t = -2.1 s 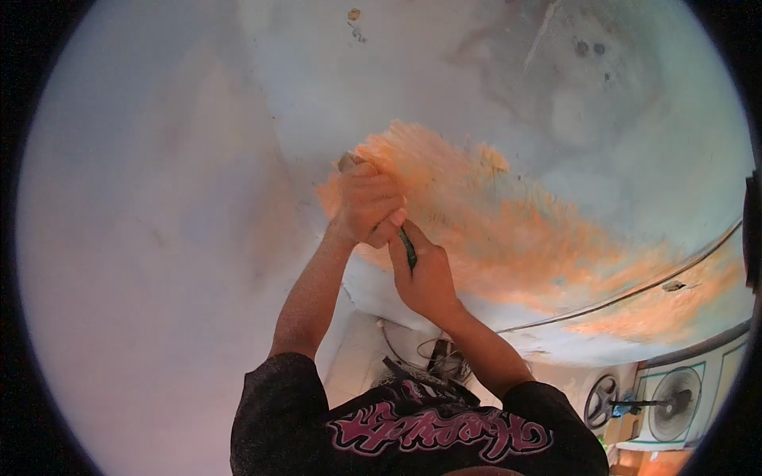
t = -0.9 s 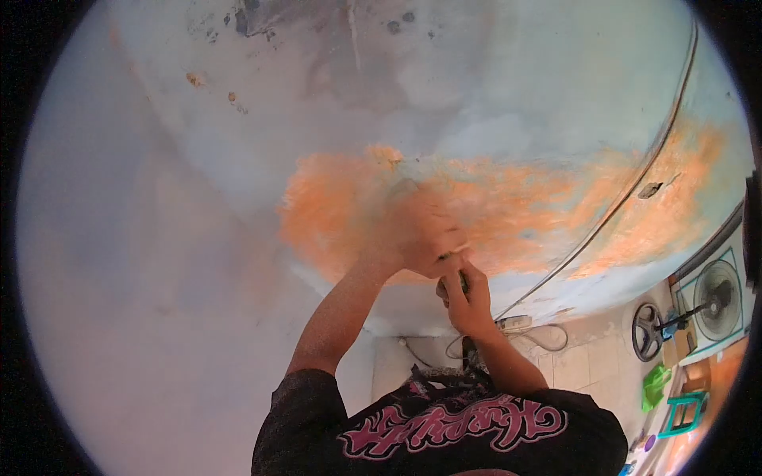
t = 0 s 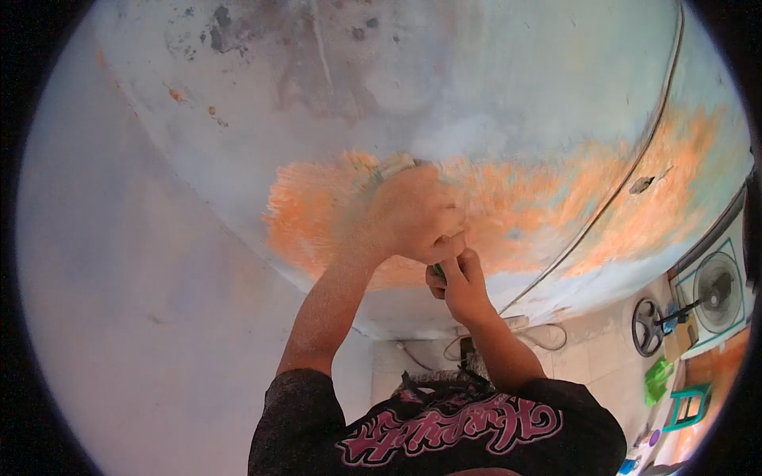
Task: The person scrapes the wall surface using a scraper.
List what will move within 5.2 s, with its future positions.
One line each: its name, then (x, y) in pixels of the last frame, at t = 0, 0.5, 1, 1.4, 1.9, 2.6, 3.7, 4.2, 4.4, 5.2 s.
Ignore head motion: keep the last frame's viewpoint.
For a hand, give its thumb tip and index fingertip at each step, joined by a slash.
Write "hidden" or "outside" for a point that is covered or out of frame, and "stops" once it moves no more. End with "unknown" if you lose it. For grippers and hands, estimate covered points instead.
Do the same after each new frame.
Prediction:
green-handled metal scraper: (423, 220) (418, 227) (413, 221) (420, 216) (435, 234) (494, 215) (504, 194) (523, 197) (519, 197) (516, 199)
left hand: (459, 236)/(440, 226) (450, 238)/(436, 231) (448, 237)/(427, 229) (454, 232)/(437, 225) (461, 243)/(449, 237) (517, 216)/(496, 221) (521, 185)/(507, 191) (540, 182)/(523, 195) (532, 187)/(522, 195) (526, 186)/(519, 190)
right hand: (441, 242)/(432, 266) (434, 246)/(432, 273) (430, 242)/(423, 259) (440, 235)/(435, 254) (456, 247)/(449, 271) (509, 249)/(508, 225) (531, 218)/(525, 202) (543, 226)/(540, 206) stops

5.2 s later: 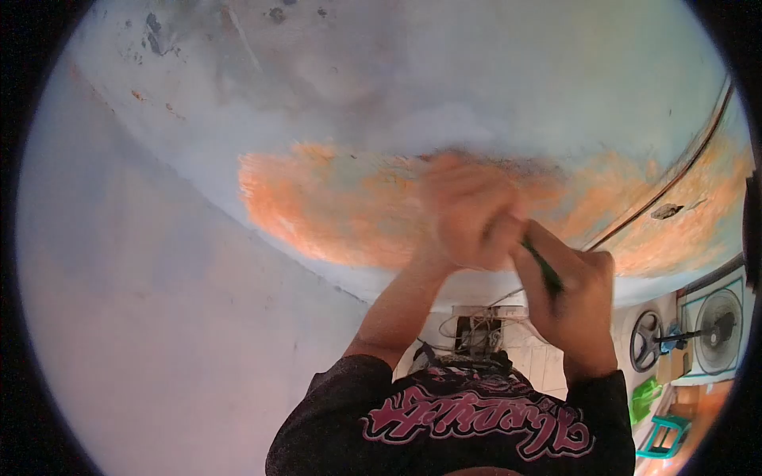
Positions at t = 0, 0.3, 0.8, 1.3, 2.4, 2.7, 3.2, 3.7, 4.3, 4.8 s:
green-handled metal scraper: (495, 215) (468, 211) (505, 217) (489, 218) (396, 220) (394, 220) (384, 222) (380, 210) (366, 207) (384, 220)
left hand: (512, 201)/(503, 203) (478, 197)/(466, 201) (526, 201)/(515, 210) (520, 220)/(499, 216) (423, 251)/(404, 237) (414, 238)/(401, 227) (410, 247)/(402, 234) (413, 232)/(396, 221) (399, 229)/(387, 218) (404, 242)/(401, 230)
right hand: (518, 253)/(521, 226) (492, 248)/(494, 223) (524, 252)/(529, 229) (508, 251)/(512, 226) (410, 250)/(394, 277) (414, 238)/(395, 265) (405, 244)/(392, 265) (402, 233)/(391, 259) (391, 232)/(384, 260) (391, 240)/(394, 268)

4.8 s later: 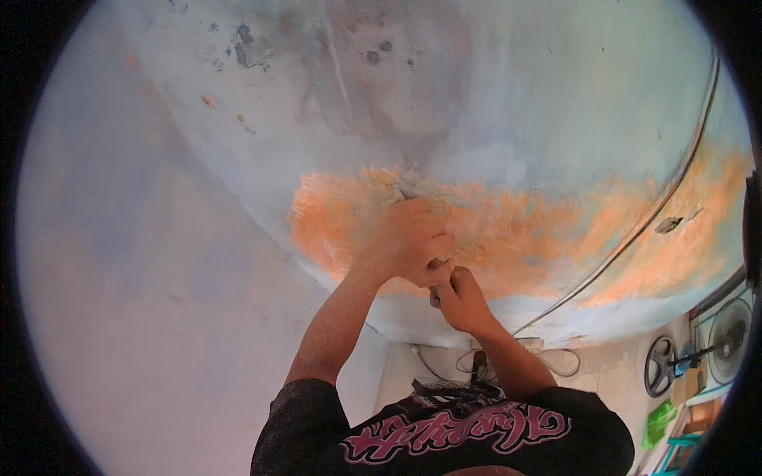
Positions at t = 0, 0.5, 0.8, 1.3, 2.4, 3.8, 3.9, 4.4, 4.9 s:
green-handled metal scraper: (426, 243) (398, 223) (383, 226) (374, 222) (394, 241) (378, 233) (394, 253) (437, 267) (436, 268)
left hand: (444, 261)/(443, 250) (417, 237)/(409, 228) (409, 242)/(393, 228) (396, 235)/(386, 225) (405, 254)/(397, 243) (401, 242)/(391, 233) (411, 262)/(402, 254) (459, 269)/(448, 265) (458, 274)/(443, 268)
right hand: (432, 260)/(432, 288) (412, 248)/(415, 263) (396, 249)/(397, 270) (386, 255)/(394, 265) (400, 266)/(414, 286) (395, 250)/(403, 281) (406, 269)/(413, 297) (451, 279)/(451, 299) (440, 289)/(443, 305)

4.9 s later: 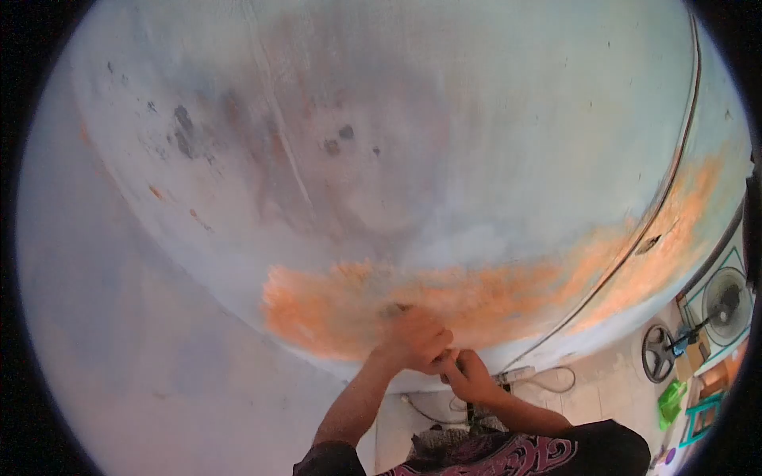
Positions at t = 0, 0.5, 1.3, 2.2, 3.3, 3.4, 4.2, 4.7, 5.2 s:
green-handled metal scraper: (429, 342) (439, 334) (462, 326) (457, 321) (475, 308) (478, 308) (516, 332) (517, 302) (499, 327)
left hand: (452, 346)/(437, 343) (462, 347)/(450, 340) (496, 330)/(485, 321) (490, 326)/(479, 323) (502, 315)/(496, 313) (510, 302)/(487, 303) (536, 339)/(531, 332) (533, 304)/(526, 301) (525, 326)/(507, 322)
right hand: (436, 361)/(440, 372) (459, 346)/(449, 368) (482, 333)/(472, 359) (472, 340)/(468, 352) (492, 324)/(489, 345) (492, 327)/(488, 344) (525, 347)/(519, 372) (534, 331)/(520, 329) (504, 360)/(501, 333)

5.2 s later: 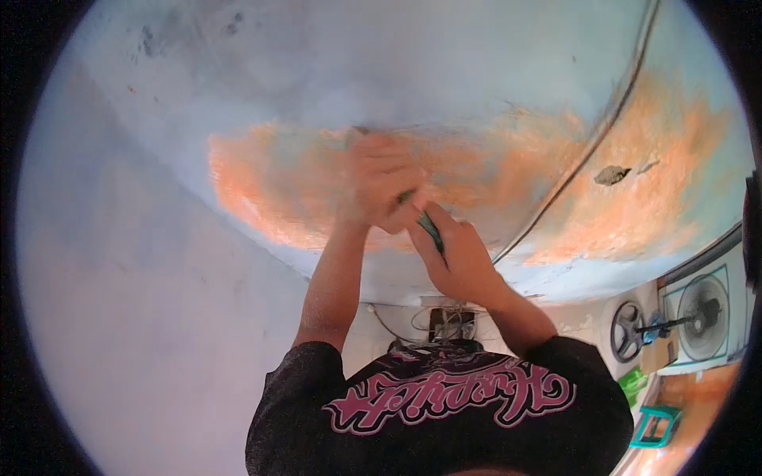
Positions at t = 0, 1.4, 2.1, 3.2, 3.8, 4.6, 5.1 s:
green-handled metal scraper: (402, 192) (385, 179) (358, 172) (391, 198) (398, 205) (358, 190) (327, 189)
left hand: (427, 192)/(411, 188) (414, 185)/(396, 179) (383, 178)/(366, 170) (408, 201)/(395, 195) (411, 203)/(395, 197) (375, 202)/(364, 195) (356, 197)/(344, 188)
right hand: (407, 233)/(413, 206) (385, 218)/(397, 201) (372, 209)/(386, 189) (403, 229)/(412, 220) (400, 233)/(414, 221) (364, 226)/(380, 218) (337, 223)/(353, 214)

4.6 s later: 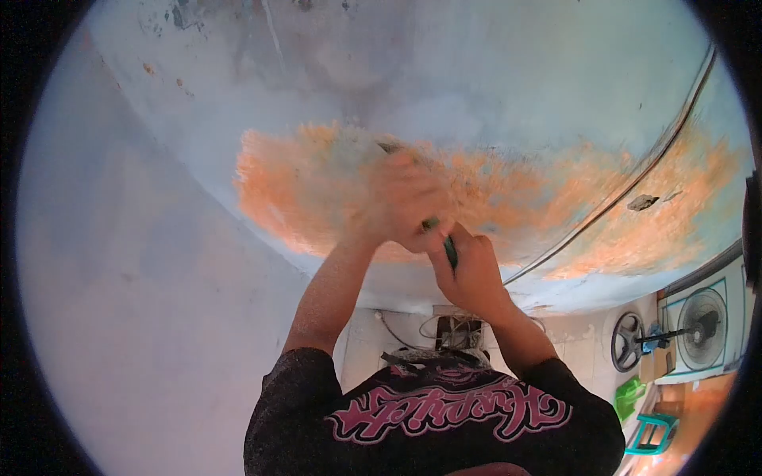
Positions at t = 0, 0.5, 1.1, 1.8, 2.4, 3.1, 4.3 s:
green-handled metal scraper: (423, 207) (391, 203) (377, 183) (360, 178) (323, 180) (305, 178) (338, 194)
left hand: (444, 222)/(434, 213) (426, 216)/(413, 205) (405, 205)/(390, 194) (381, 190)/(370, 181) (347, 187)/(336, 181) (327, 189)/(311, 182) (350, 208)/(337, 196)
right hand: (427, 245)/(440, 235) (400, 241)/(413, 231) (383, 230)/(389, 214) (371, 225)/(388, 208) (341, 227)/(359, 210) (322, 226)/(342, 206) (348, 241)/(367, 227)

